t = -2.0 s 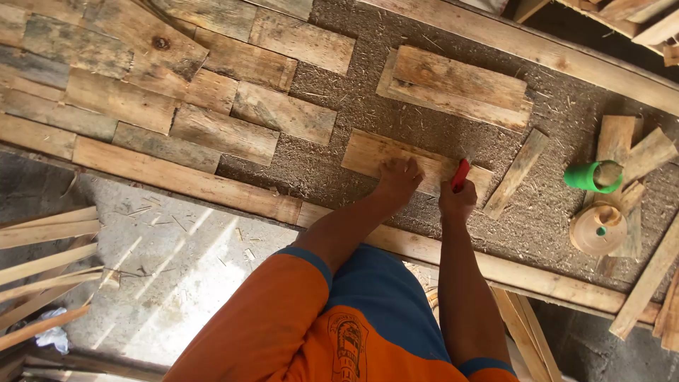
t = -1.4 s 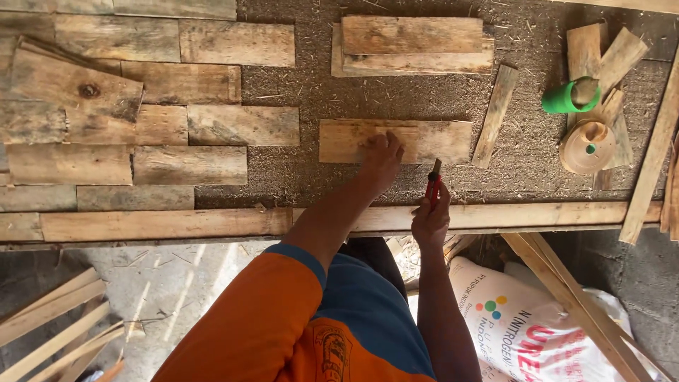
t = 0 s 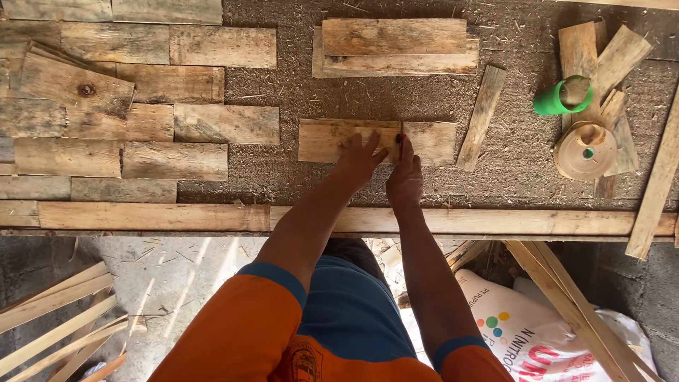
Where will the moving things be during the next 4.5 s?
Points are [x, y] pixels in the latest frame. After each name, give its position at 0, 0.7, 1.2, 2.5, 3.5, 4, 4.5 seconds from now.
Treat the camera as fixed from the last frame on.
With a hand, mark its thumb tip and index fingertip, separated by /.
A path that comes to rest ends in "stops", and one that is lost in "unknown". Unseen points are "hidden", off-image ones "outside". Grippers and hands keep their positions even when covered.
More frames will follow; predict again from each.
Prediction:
red utility knife: [400, 144] [399, 139] [399, 139] [396, 163] [395, 174] [395, 178] [402, 160]
right hand: [400, 170]/[410, 136] [403, 173]/[408, 136] [404, 173]/[409, 137] [400, 193]/[402, 165] [397, 203]/[401, 172] [395, 210]/[401, 178] [403, 192]/[410, 158]

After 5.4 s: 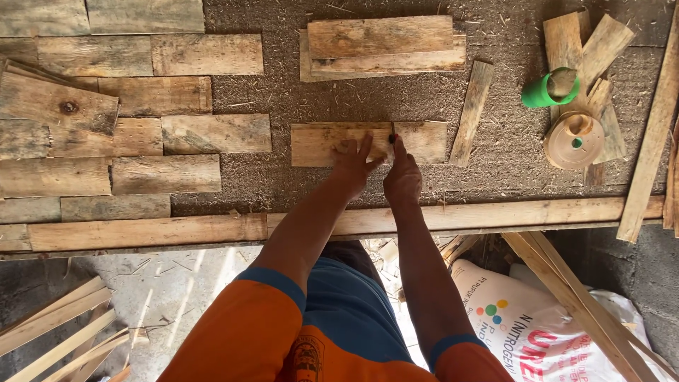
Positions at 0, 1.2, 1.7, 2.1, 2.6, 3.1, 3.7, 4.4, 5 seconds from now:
red utility knife: [393, 139] [392, 173] [393, 187] [398, 153] [395, 142] [396, 139] [391, 137] [391, 147] [392, 189]
left hand: [351, 183]/[386, 158] [354, 187]/[384, 161] [353, 187]/[385, 161] [351, 185]/[386, 161] [353, 190]/[386, 161] [355, 193]/[380, 145] [354, 170]/[380, 138] [353, 167]/[381, 138] [353, 173]/[378, 141]
right hand: [399, 175]/[402, 137] [399, 206]/[399, 173] [402, 218]/[400, 187] [402, 185]/[406, 152] [399, 171]/[404, 140] [399, 172]/[405, 137] [396, 168]/[398, 133] [401, 173]/[397, 144] [402, 213]/[395, 185]

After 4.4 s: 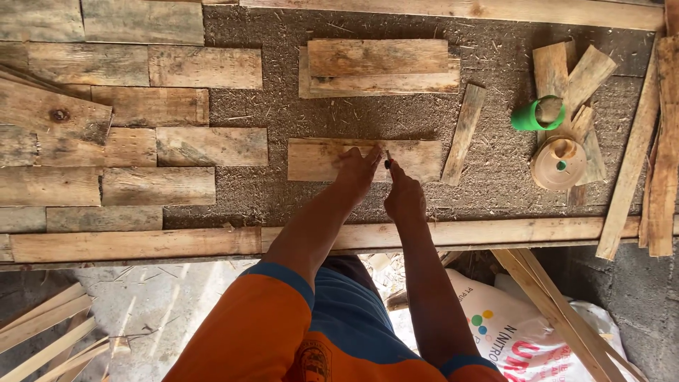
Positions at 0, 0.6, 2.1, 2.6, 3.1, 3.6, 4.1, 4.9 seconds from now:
red utility knife: [388, 163] [389, 205] [478, 183] [471, 203] stops
wide gray-stained wood slat: [364, 142] [363, 145] [339, 142] hidden hidden hidden hidden hidden
short square wood offcut: hidden hidden [424, 169] [398, 162] [341, 150] [171, 127] outside hidden
left hand: [349, 182]/[377, 154] [349, 188]/[374, 157] [349, 183]/[378, 156] [348, 198]/[370, 157] [331, 183]/[332, 175] [171, 152]/[161, 144] outside [230, 167]/[226, 160]
right hand: [396, 189]/[393, 161] [398, 228]/[391, 201] [451, 177]/[453, 175] [410, 189]/[411, 183] [357, 177]/[359, 172] [331, 192]/[329, 187] [386, 207]/[387, 202] [409, 192]/[415, 187]

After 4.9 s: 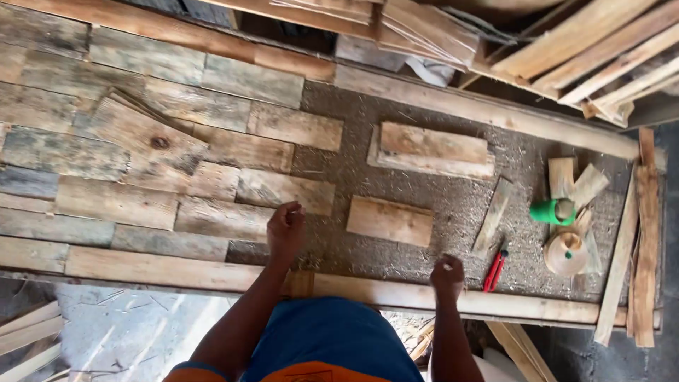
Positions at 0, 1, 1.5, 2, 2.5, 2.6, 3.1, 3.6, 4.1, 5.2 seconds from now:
tan rectangular wood slat: [389, 222] [393, 232] [390, 233] [385, 257] [388, 258] [386, 258] [408, 256] [446, 274] [424, 230] [401, 210]
narrow weathered wood strip: [492, 218] [499, 230] [426, 224] [407, 255] [408, 214] [410, 218] [411, 217] [407, 219] [406, 203] hidden
left hand: [303, 212]/[297, 206] [354, 250]/[347, 239] [352, 242]/[347, 230] [341, 260]/[337, 247] [347, 257]/[345, 249] [345, 255]/[344, 250] [364, 232]/[364, 230] [368, 206]/[378, 195] [356, 209]/[367, 191] [357, 205]/[340, 182]
right hand: [441, 260]/[445, 257] [485, 259]/[486, 258] [434, 257]/[433, 255] [427, 283]/[426, 279] [441, 228]/[440, 221] [446, 229]/[451, 220] [442, 276]/[438, 272] [477, 302]/[477, 295] [459, 249]/[462, 241] [428, 220]/[443, 212]

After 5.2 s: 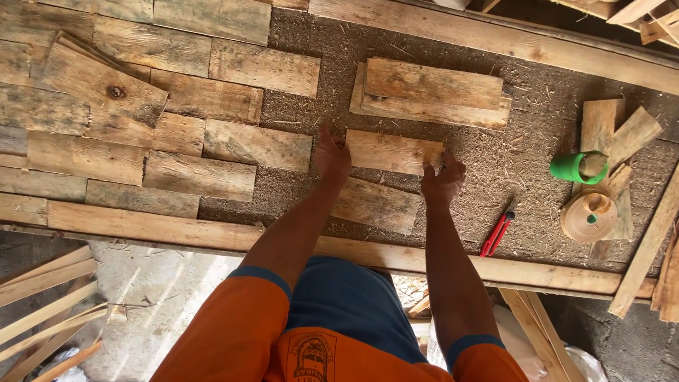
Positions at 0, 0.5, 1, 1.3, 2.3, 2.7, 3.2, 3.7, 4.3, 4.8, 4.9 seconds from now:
red utility knife: [499, 231] [499, 231] [499, 231] [499, 231] [499, 209] [452, 172] [440, 163] [436, 168] [433, 184] [444, 159] [441, 160]
left hand: [342, 147]/[324, 120] [341, 145]/[328, 125] [339, 138]/[332, 126] [365, 151]/[375, 138] [400, 178]/[422, 158] [397, 184]/[426, 160] [406, 186]/[427, 163] [400, 185]/[423, 162] stops
right hand: [424, 164]/[444, 155] [423, 163]/[438, 157] [424, 167]/[440, 161] [424, 167]/[441, 159] [489, 214]/[505, 217] [446, 182]/[456, 164] [437, 183]/[446, 158] [434, 191]/[438, 165] [434, 209]/[438, 181] [443, 175]/[446, 157] [441, 177]/[445, 157]

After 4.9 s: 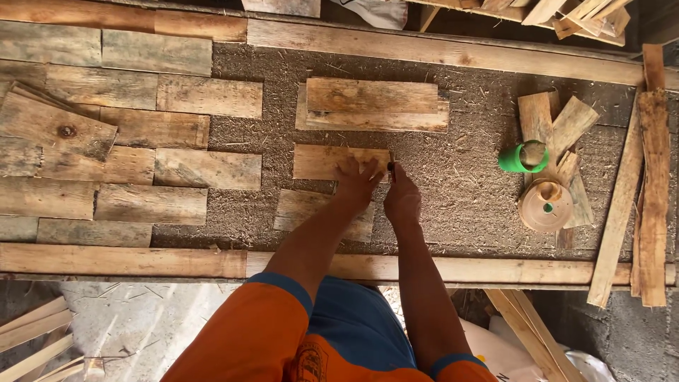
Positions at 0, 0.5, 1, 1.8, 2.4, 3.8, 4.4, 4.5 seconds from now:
red utility knife: [392, 168] [389, 177] [388, 188] [390, 170] [390, 182] [391, 171] [395, 191] [402, 200]
right hand: [396, 184]/[398, 166] [394, 193]/[393, 177] [396, 207]/[391, 189] [394, 185]/[393, 167] [396, 197]/[392, 179] [396, 193]/[392, 171] [399, 206]/[398, 187] [402, 216]/[399, 195]

